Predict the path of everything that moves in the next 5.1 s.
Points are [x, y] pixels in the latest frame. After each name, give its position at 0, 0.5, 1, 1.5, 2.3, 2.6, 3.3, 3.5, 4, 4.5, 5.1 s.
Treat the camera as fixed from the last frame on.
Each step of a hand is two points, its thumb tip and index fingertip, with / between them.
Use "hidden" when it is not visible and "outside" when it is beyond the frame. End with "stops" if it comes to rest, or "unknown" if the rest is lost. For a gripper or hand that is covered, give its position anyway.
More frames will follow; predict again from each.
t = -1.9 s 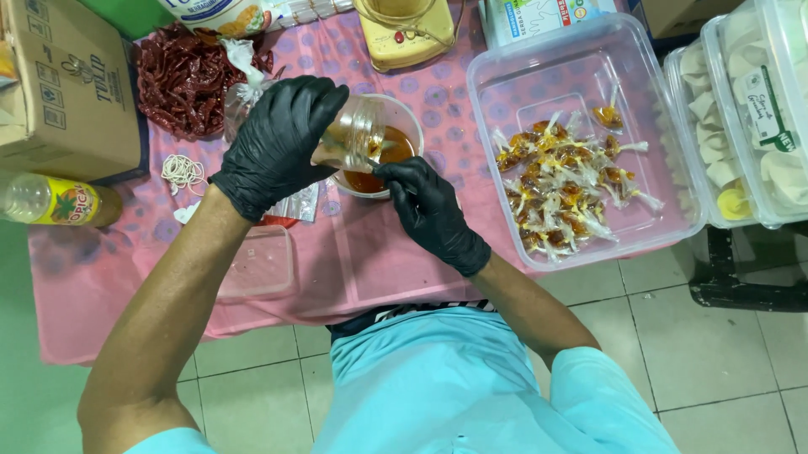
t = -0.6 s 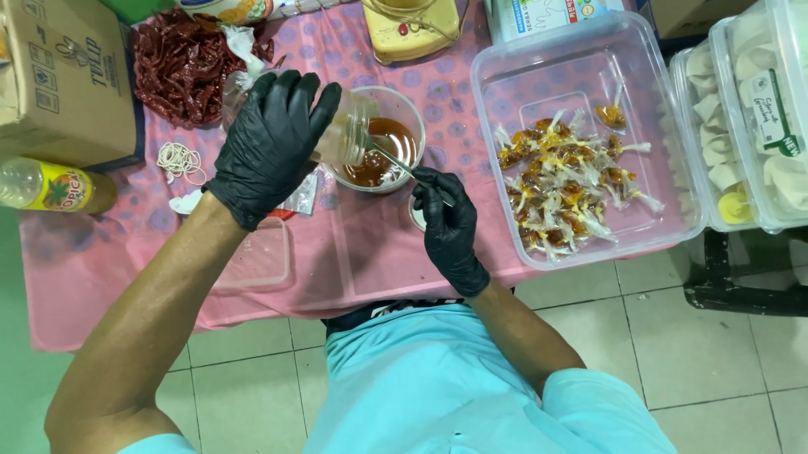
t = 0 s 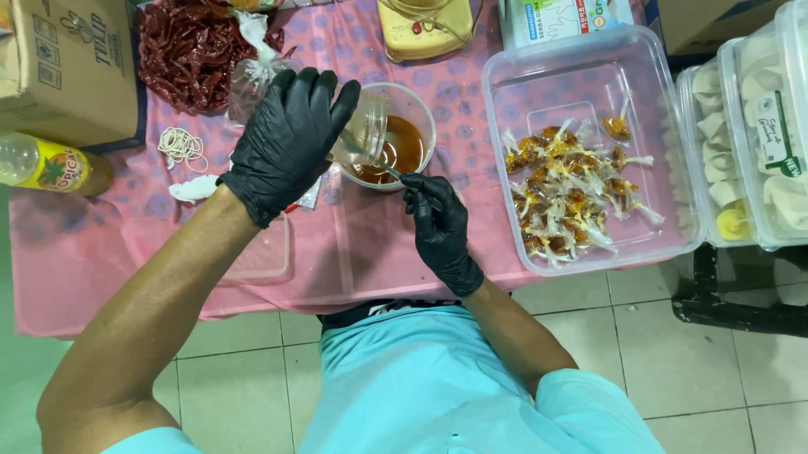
metal spoon: [393, 173] [404, 142] [390, 147] [370, 153] [380, 162] [380, 170] [403, 178] [402, 169] [412, 168] [428, 164] [471, 170]
left hand: [323, 141]/[351, 79] [338, 155]/[353, 90] [327, 154]/[351, 88] [327, 155]/[356, 92] [337, 150]/[365, 85] [344, 143]/[361, 86] [320, 138]/[349, 77] [322, 140]/[348, 79] [321, 153]/[331, 81] [348, 155]/[300, 81] [359, 154]/[305, 90]
right hand: [420, 194]/[407, 176] [405, 156]/[409, 135] [396, 161]/[394, 143] [397, 172]/[389, 157] [398, 179]/[393, 167] [395, 190]/[390, 174] [421, 207]/[414, 194] [424, 192]/[416, 177] [437, 199]/[430, 186] [447, 185]/[443, 172] [511, 180]/[495, 173]

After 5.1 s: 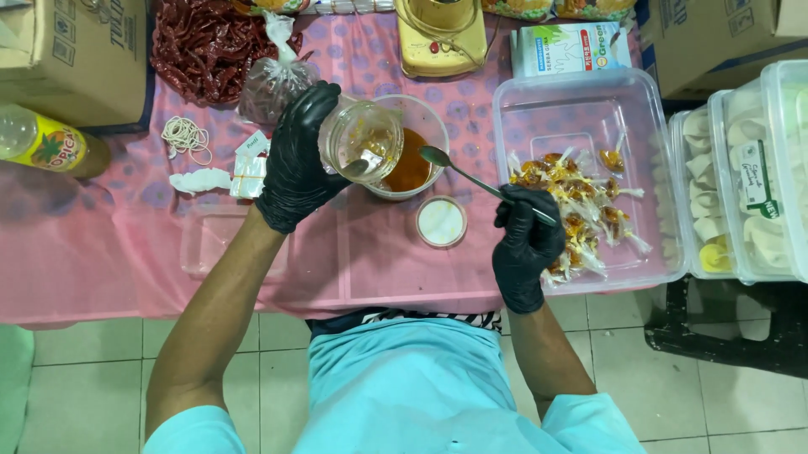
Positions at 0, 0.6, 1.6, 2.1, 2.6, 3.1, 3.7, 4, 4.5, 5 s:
clear plastic jar: [359, 140] [371, 138] [350, 108] [317, 187] [382, 249] [411, 246] [423, 260] [435, 264] [456, 263] [451, 251]
metal spoon: [485, 187] [434, 154] stops
round white jar lid: [441, 222] [441, 222] [441, 222] [438, 222] [453, 234] [420, 244] [428, 258] [444, 263] [472, 263] [470, 249]
left hand: [379, 161]/[334, 95] [357, 140]/[368, 103] [361, 123]/[331, 71] [358, 205]/[283, 152] [410, 272]/[358, 223] [432, 261]/[383, 215] [439, 281]/[403, 228] [445, 277]/[416, 224] [472, 281]/[445, 228] [483, 283]/[441, 214]
right hand: [525, 199]/[509, 191] [463, 159]/[450, 151] [445, 156]/[440, 147] [423, 250]/[440, 191] [437, 261]/[454, 199] [408, 282]/[438, 236] [428, 293]/[410, 236] [446, 302]/[423, 241] [459, 301]/[456, 230] [443, 303]/[459, 202]

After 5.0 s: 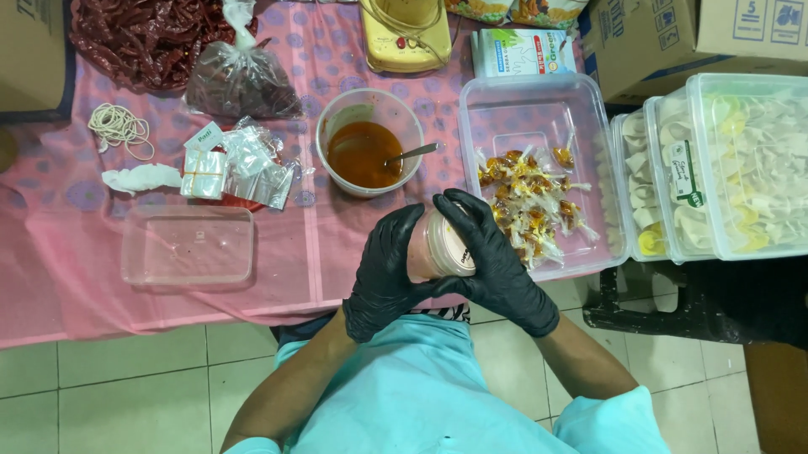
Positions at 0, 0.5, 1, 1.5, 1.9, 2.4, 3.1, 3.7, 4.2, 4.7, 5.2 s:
clear plastic jar: [432, 247] [485, 207] [429, 78] [429, 100] stops
metal spoon: [413, 153] [413, 153] [413, 153] [413, 153] [413, 153] [378, 143] [369, 155] [360, 147] [362, 153] [375, 153] [377, 140]
round white jar lid: [453, 243] [532, 210] [434, 72] [432, 94] stops
left hand: [460, 277]/[419, 210] [468, 257]/[418, 192] [395, 284]/[371, 243] [377, 281]/[358, 244] [378, 257]/[371, 226] [370, 232]/[373, 210] [344, 244]/[350, 249] [333, 235]/[338, 225] [296, 184]/[284, 173] [282, 174]/[278, 177] [252, 160]/[250, 157]
right hand: [425, 299]/[438, 198] [480, 243]/[526, 154] [416, 106]/[423, 34] [409, 130]/[424, 53] [440, 151]/[441, 131] [383, 132]/[377, 122] [373, 145]/[372, 144] [370, 141]/[368, 139] [367, 145]/[369, 144] [383, 142]/[382, 144] [383, 129]/[383, 132]

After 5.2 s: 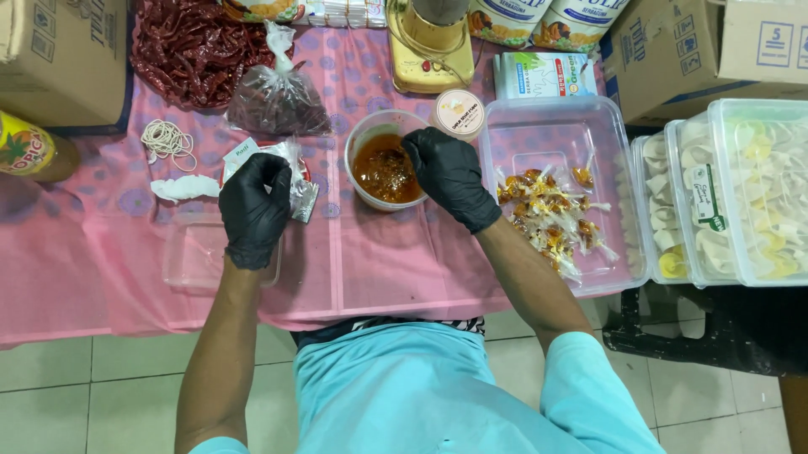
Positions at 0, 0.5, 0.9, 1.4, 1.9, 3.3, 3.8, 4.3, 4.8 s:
metal spoon: [403, 155] [387, 162] [388, 165] [403, 168] [398, 150] [442, 181] stops
small clear plastic bag: [285, 184] [289, 191] [301, 205] [303, 203] [315, 213] [375, 227] [387, 217] [383, 214] [377, 178]
left hand: [286, 170]/[284, 167] [278, 180]/[280, 173] [305, 201]/[300, 194] [299, 215]/[300, 210] [308, 224]/[310, 216] [338, 211]/[348, 204] [367, 203]/[365, 193] [361, 204]/[352, 207] [347, 194]/[333, 201]
right hand: [408, 144]/[408, 147] [394, 162]/[395, 159] [396, 158]/[394, 158] [406, 160]/[408, 161] [405, 147]/[406, 149] [398, 211]/[392, 213] [414, 211]/[409, 212] [410, 209]/[407, 218] [468, 210]/[502, 189]

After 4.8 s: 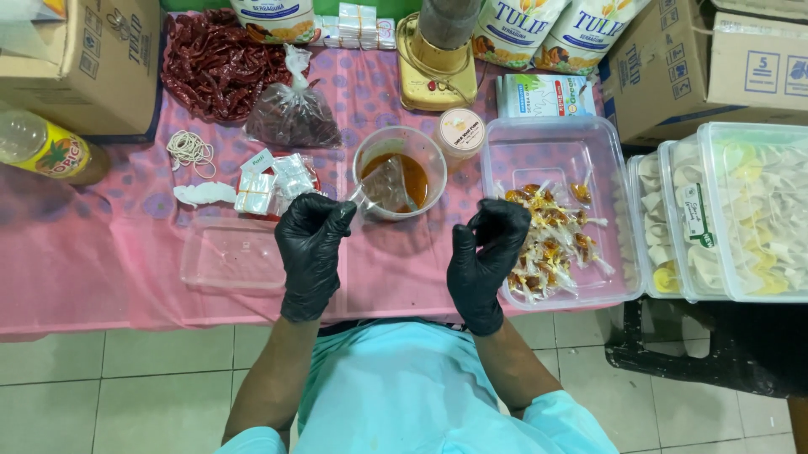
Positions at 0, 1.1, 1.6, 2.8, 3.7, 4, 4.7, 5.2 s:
small clear plastic bag: [380, 187] [370, 203] [380, 225] [369, 190] [403, 189] [398, 163] [396, 190] [401, 189]
left hand: [352, 201]/[339, 207] [356, 200]/[356, 198] [367, 227]/[363, 218] [367, 201]/[358, 207] [395, 183]/[391, 182] [415, 180]/[400, 129] [415, 196]/[411, 184] [420, 189]/[415, 176]
right hand: [462, 217]/[493, 198] [389, 190]/[383, 198] [385, 195]/[382, 200] [384, 213]/[375, 205] [410, 196]/[403, 180] [420, 192]/[412, 180] stops

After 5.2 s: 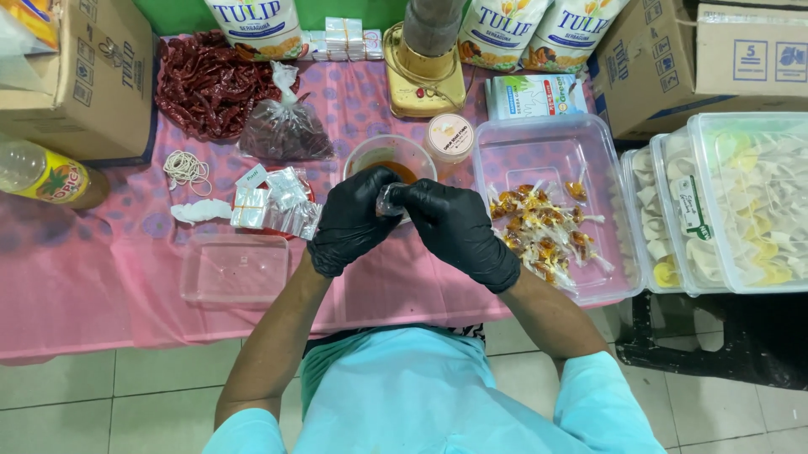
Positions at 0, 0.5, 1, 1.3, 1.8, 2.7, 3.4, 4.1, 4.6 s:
metal spoon: hidden hidden hidden hidden hidden [386, 190] [397, 169] [390, 194] [412, 186]
small clear plastic bag: [390, 201] [392, 200] [386, 205] [389, 206] [386, 209] [352, 201] [339, 201] [342, 200] [333, 190]
left hand: [409, 200]/[403, 187] [404, 199]/[400, 188] [404, 196]/[393, 188] [409, 193]/[397, 190] [410, 211]/[396, 199] [369, 198]/[361, 189] [358, 197]/[348, 189] [359, 193]/[351, 186] [356, 181]/[342, 176]
right hand: [406, 206]/[395, 191] [420, 186]/[418, 173] [410, 219]/[398, 209] [411, 210]/[397, 205] [425, 212]/[411, 195] [394, 207]/[389, 191] [403, 161]/[403, 161] [398, 178]/[395, 185] [444, 174]/[435, 177]

